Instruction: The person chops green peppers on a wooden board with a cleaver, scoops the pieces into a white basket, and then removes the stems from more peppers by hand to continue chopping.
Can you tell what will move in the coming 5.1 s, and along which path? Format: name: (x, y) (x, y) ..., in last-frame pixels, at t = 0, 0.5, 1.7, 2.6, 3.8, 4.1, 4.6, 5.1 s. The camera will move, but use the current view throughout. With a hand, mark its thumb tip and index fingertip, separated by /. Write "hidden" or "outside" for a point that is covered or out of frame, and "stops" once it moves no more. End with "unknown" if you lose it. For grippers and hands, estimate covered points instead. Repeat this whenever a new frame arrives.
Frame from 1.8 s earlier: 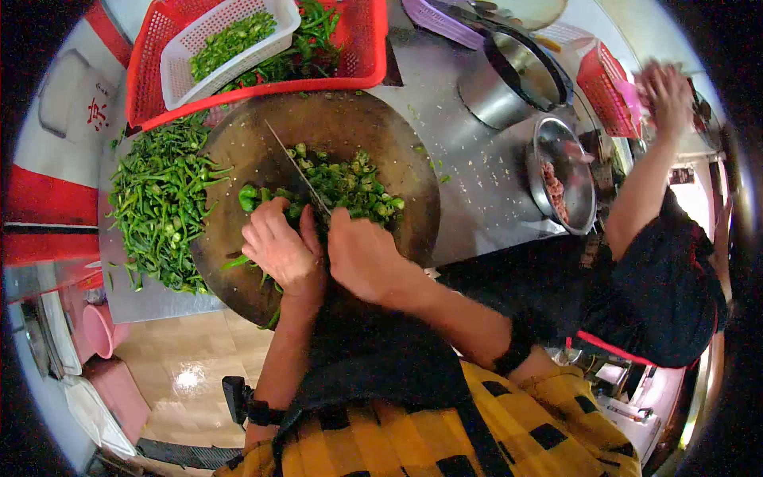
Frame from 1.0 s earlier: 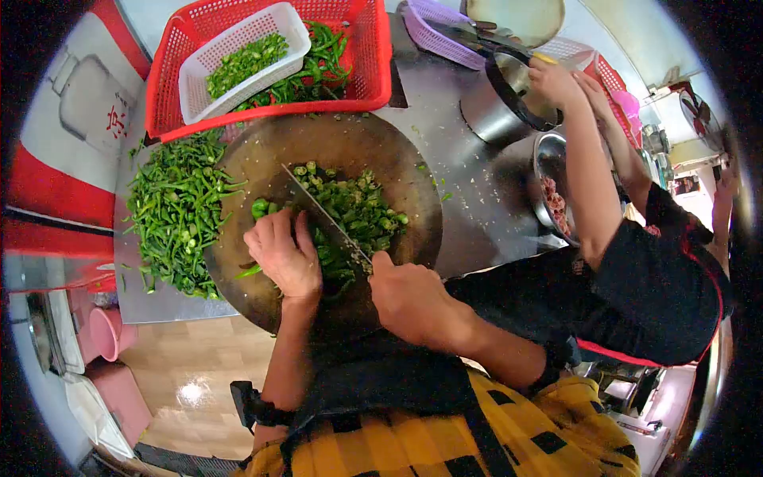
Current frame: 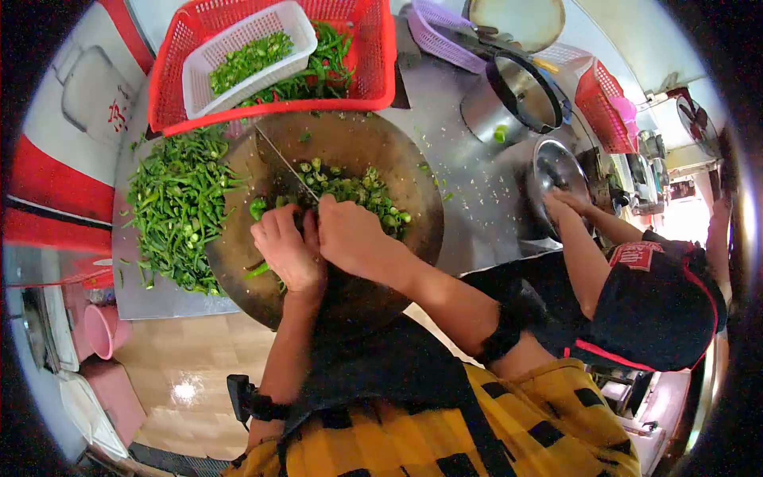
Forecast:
steel cleaver: (294, 173) (360, 175) (313, 217) (402, 186) (317, 187) (300, 208) (323, 196) (310, 211)
bunch of long green peppers: (286, 233) (315, 243) (314, 255) (313, 258) (321, 251) (320, 255) (323, 259) (322, 251)
left hand: (306, 218)/(296, 211) (319, 227)/(311, 216) (306, 222)/(303, 223) (283, 213)/(274, 199) (295, 227)/(294, 225) (294, 228)/(293, 223) (292, 227)/(290, 227) (302, 225)/(300, 226)
right hand: (319, 229)/(330, 219) (393, 228)/(403, 229) (374, 260)/(370, 245) (424, 239)/(430, 241) (382, 238)/(382, 225) (356, 254)/(356, 240) (377, 245)/(383, 233) (361, 264)/(361, 250)

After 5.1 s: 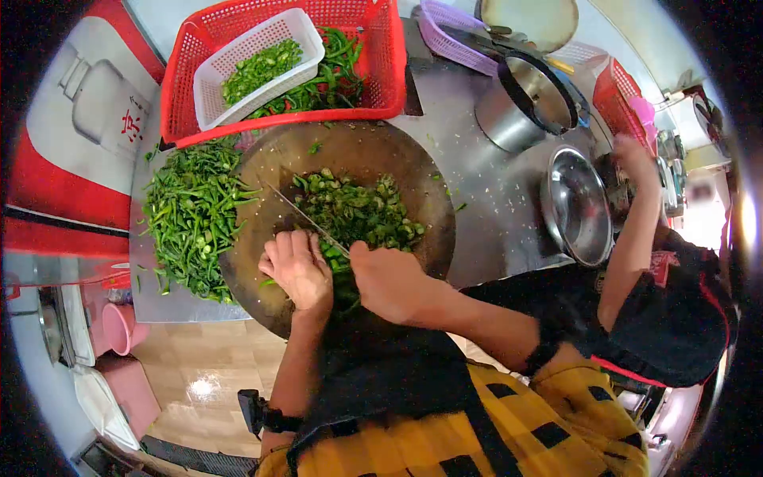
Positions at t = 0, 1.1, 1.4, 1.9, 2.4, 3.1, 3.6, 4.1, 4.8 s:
steel cleaver: (316, 227) (336, 204) (336, 248) (311, 212) (308, 209) (323, 248) (299, 224) (289, 236) (315, 261)
bunch of long green peppers: (329, 265) (332, 274) (331, 273) (325, 269) (317, 260) (321, 272) (315, 267) (311, 266) (328, 289)
left hand: (310, 239)/(307, 239) (304, 244)/(299, 243) (318, 251)/(308, 249) (316, 247)/(308, 246) (317, 247)/(308, 246) (297, 255)/(293, 252) (298, 255)/(295, 250) (299, 253)/(294, 246) (292, 256)/(289, 252)
right hand: (366, 279)/(367, 266) (375, 254)/(388, 250) (379, 305)/(388, 298) (355, 263)/(357, 250) (342, 269)/(350, 258) (375, 302)/(375, 285) (347, 269)/(349, 258) (334, 275)/(335, 263) (370, 308)/(373, 295)

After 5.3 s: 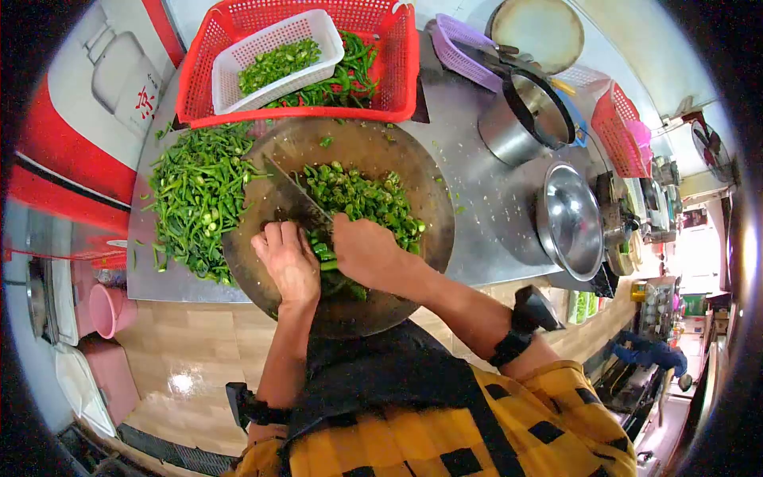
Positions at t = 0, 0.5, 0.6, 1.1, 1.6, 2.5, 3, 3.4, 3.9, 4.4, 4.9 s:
steel cleaver: (304, 197) (298, 204) (303, 184) (399, 194) (403, 197) (458, 213) (346, 246) (316, 239) (337, 250) (357, 203) (345, 242)
bunch of long green peppers: (324, 260) (318, 252) (328, 261) (333, 265) (317, 258) (317, 275) (326, 270) (319, 270) (320, 270) (316, 269) (319, 261)
left hand: (299, 234)/(297, 229) (300, 231)/(297, 227) (302, 233)/(299, 229) (328, 282)/(337, 258) (337, 278)/(331, 263) (215, 179)/(213, 165) (310, 245)/(298, 236) (314, 250)/(304, 238) (309, 250)/(302, 238) (330, 275)/(301, 241) (324, 275)/(301, 235)
right hand: (348, 248)/(349, 239) (337, 249)/(343, 241) (340, 229)/(347, 226) (418, 238)/(419, 241) (428, 242)/(427, 243) (464, 270)/(463, 274) (389, 307)/(398, 298) (360, 294)/(361, 284) (375, 308)/(384, 301) (379, 248)/(389, 246) (383, 299)/(395, 292)

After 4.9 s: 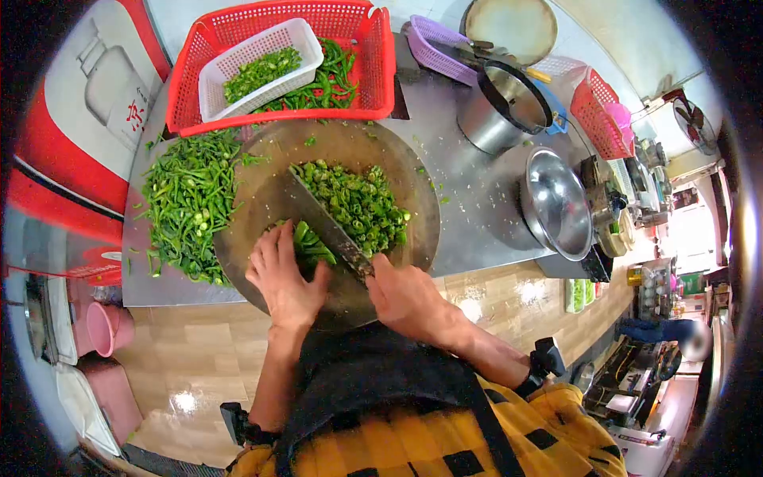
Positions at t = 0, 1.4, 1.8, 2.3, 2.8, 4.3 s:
steel cleaver: (331, 228) (319, 198) (311, 236) (308, 199) (295, 181) (313, 230)
left hand: (313, 265)/(289, 225) (296, 235)/(292, 230) stops
right hand: (372, 281)/(384, 274) (360, 245)/(371, 241) (364, 289)/(365, 275) (351, 252)/(356, 242) (321, 225)/(329, 222) (364, 285)/(369, 273)

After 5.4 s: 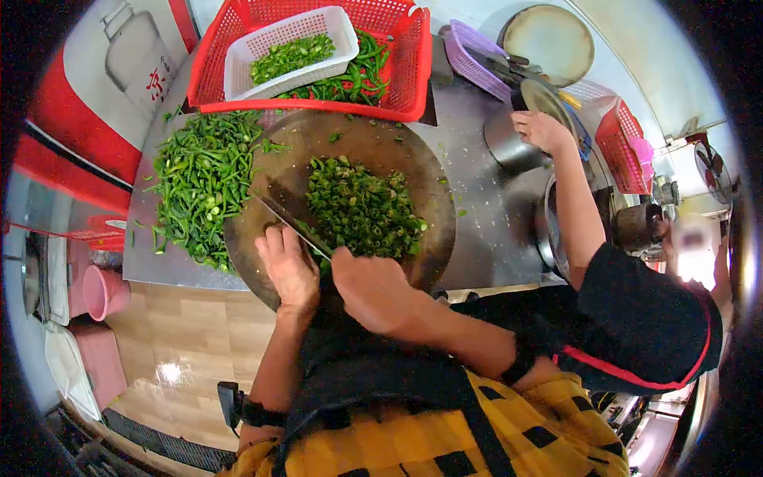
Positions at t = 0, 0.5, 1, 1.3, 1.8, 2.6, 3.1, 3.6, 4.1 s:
steel cleaver: (299, 230) (311, 231) (314, 203) (312, 239) (317, 193) (356, 209) (295, 243) (300, 219) (287, 213)
left hand: (297, 244)/(294, 233) (296, 250)/(295, 233) (296, 242)/(294, 235) (296, 240)/(294, 236) (295, 241)/(295, 234) (279, 245)/(276, 231) (301, 253)/(295, 250) stops
right hand: (351, 286)/(351, 272) (364, 284)/(365, 269) (351, 252)/(363, 247) (367, 302)/(369, 282) (343, 238)/(353, 237) (385, 263)/(392, 261) (358, 296)/(356, 282) (359, 274)/(358, 256) (331, 262)/(339, 252)

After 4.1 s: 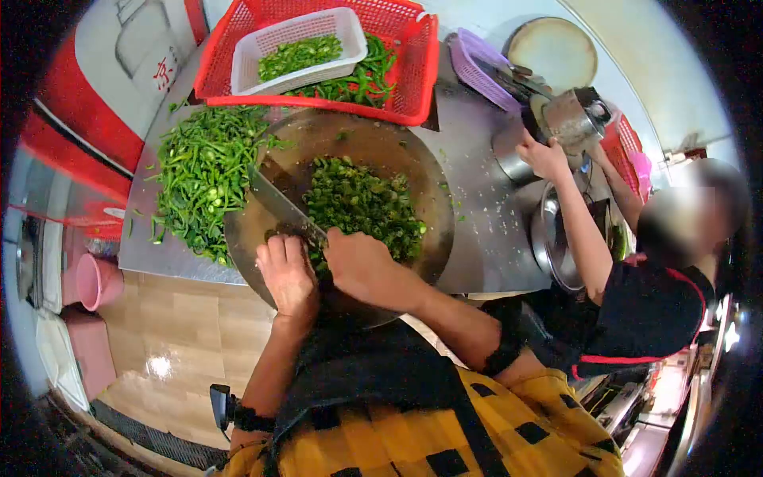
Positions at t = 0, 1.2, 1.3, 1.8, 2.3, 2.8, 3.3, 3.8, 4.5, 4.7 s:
steel cleaver: (290, 209) (307, 247) (304, 241) (315, 222) (290, 192) (296, 224) (314, 233) (293, 212) (287, 196) (306, 182)
right hand: (331, 259)/(339, 250) (370, 296)/(369, 283) (359, 292)/(357, 278) (369, 280)/(371, 266) (327, 238)/(339, 234) (345, 276)/(348, 262) (364, 284)/(375, 274) (335, 261)/(343, 256) (314, 245)/(320, 235) (339, 244)/(342, 236)

